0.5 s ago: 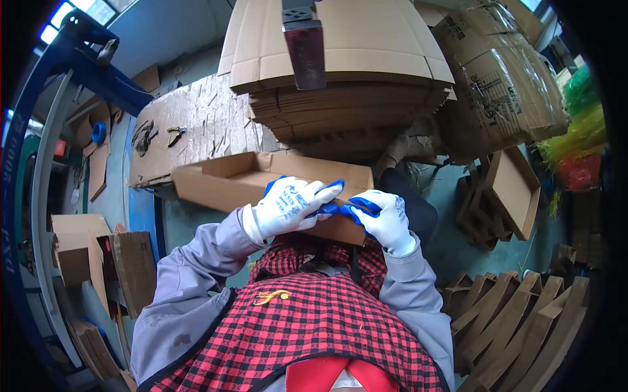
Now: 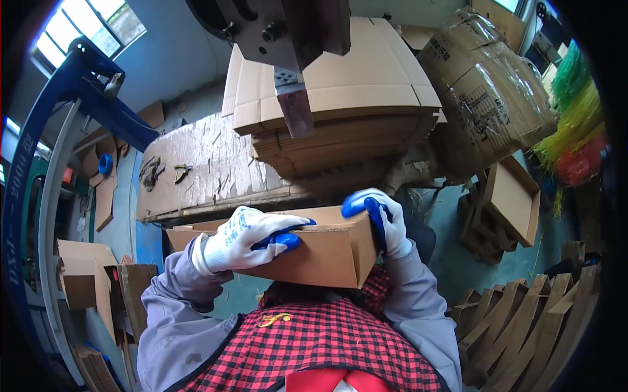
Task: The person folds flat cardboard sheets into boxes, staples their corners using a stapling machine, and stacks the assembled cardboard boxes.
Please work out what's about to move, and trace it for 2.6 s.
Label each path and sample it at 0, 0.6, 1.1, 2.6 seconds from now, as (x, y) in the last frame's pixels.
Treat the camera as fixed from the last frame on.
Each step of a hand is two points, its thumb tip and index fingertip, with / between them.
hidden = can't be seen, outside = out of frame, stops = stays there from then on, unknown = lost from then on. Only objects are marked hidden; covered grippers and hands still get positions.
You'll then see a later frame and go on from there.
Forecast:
folded brown cardboard box: (299, 251) (279, 241) (235, 188) (252, 152)
left hand: (287, 245)/(308, 221) (269, 214)/(293, 200) (228, 129)/(237, 117) (245, 60)/(253, 62)
right hand: (368, 201)/(357, 199) (350, 194)/(351, 214) (331, 152)/(322, 156) (330, 102)/(320, 82)

